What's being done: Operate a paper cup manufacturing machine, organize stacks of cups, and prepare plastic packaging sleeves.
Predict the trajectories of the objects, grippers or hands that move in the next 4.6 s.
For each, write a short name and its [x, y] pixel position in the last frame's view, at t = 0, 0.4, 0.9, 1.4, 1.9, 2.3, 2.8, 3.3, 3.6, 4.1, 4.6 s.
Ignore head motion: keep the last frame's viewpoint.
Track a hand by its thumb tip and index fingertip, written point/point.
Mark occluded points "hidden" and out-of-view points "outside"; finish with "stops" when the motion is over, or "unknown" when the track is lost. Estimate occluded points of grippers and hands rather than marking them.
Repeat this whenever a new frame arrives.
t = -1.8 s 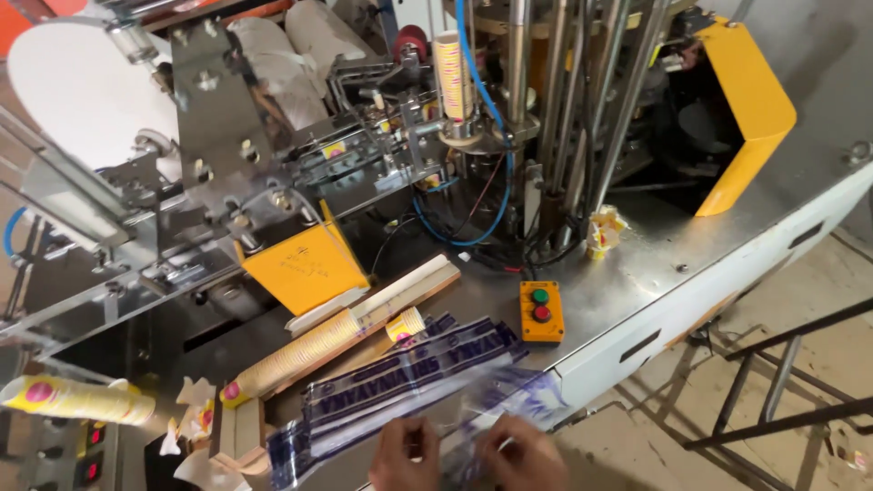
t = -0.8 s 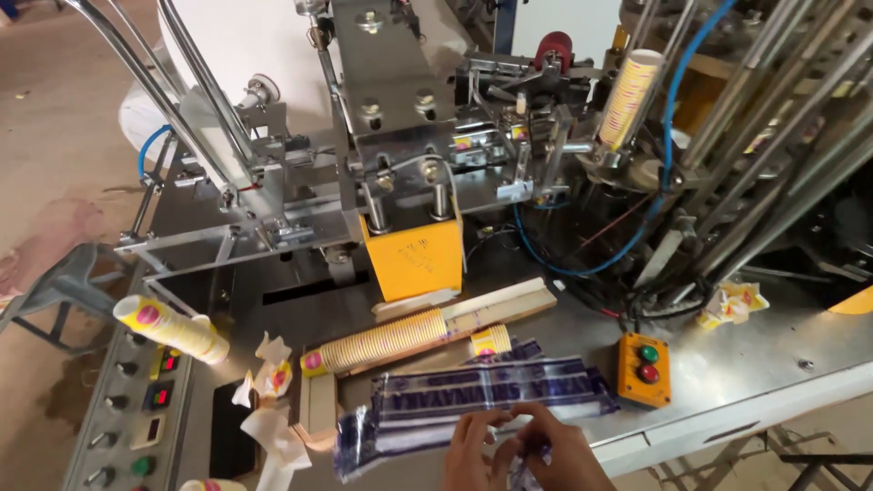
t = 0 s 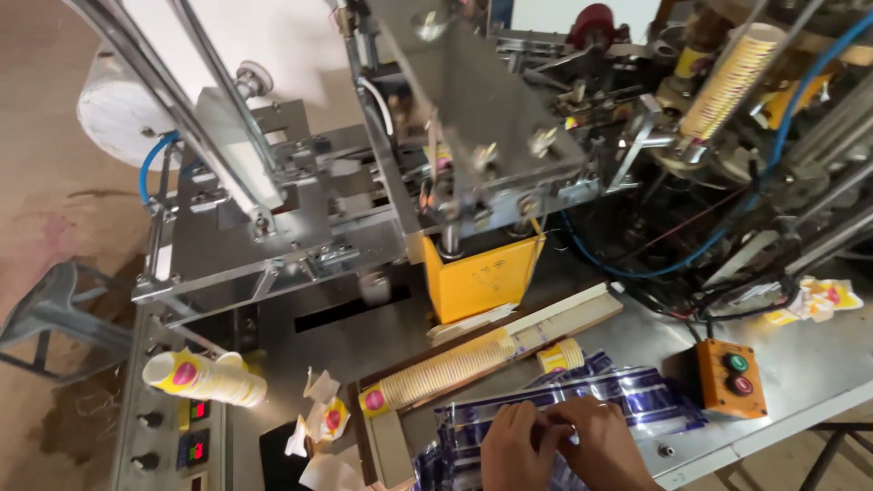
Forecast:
clear plastic sleeve with purple print: [557, 461] [500, 450] [545, 420] [511, 418] [568, 424] [603, 477] [687, 393] [732, 429] [750, 469] outside outside
long stack of yellow paper cups: [436, 374] [436, 374] [436, 374] [449, 376] [450, 383] [476, 432] outside outside outside outside outside
left hand: [566, 426]/[539, 428] [421, 416]/[416, 409] [377, 436]/[365, 395] [384, 413]/[379, 387] [369, 389]/[359, 363] [454, 383]/[442, 352] [621, 388]/[595, 340] [717, 479]/[653, 404] outside/[682, 481] outside outside
right hand: [559, 434]/[551, 413] [556, 390]/[549, 384] [533, 349]/[522, 345] [511, 371]/[511, 378] [557, 404]/[554, 409] [620, 467]/[606, 465] [665, 371]/[687, 356] [727, 411]/[753, 400] outside outside outside

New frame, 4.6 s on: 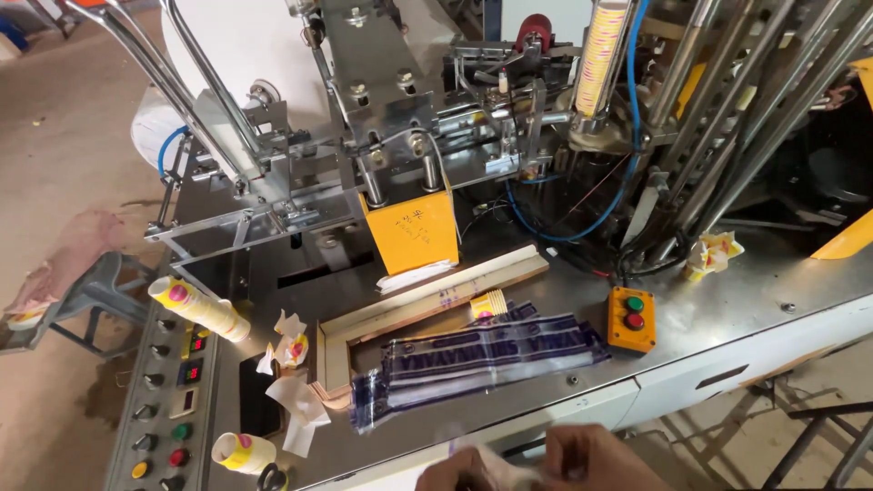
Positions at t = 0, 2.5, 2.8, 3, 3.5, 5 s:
clear plastic sleeve with purple print: [488, 461] hidden [498, 477] [495, 465] [501, 456] hidden
right hand: outside outside [505, 463]/[508, 457] [512, 475]/[506, 448] [516, 480]/[528, 470] outside

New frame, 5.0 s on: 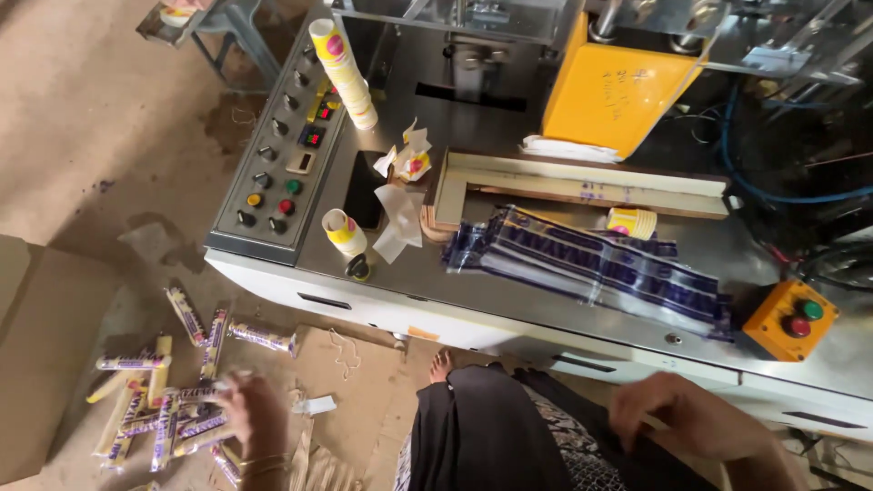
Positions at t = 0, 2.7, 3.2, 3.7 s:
left hand: [270, 383]/[255, 380] outside outside outside

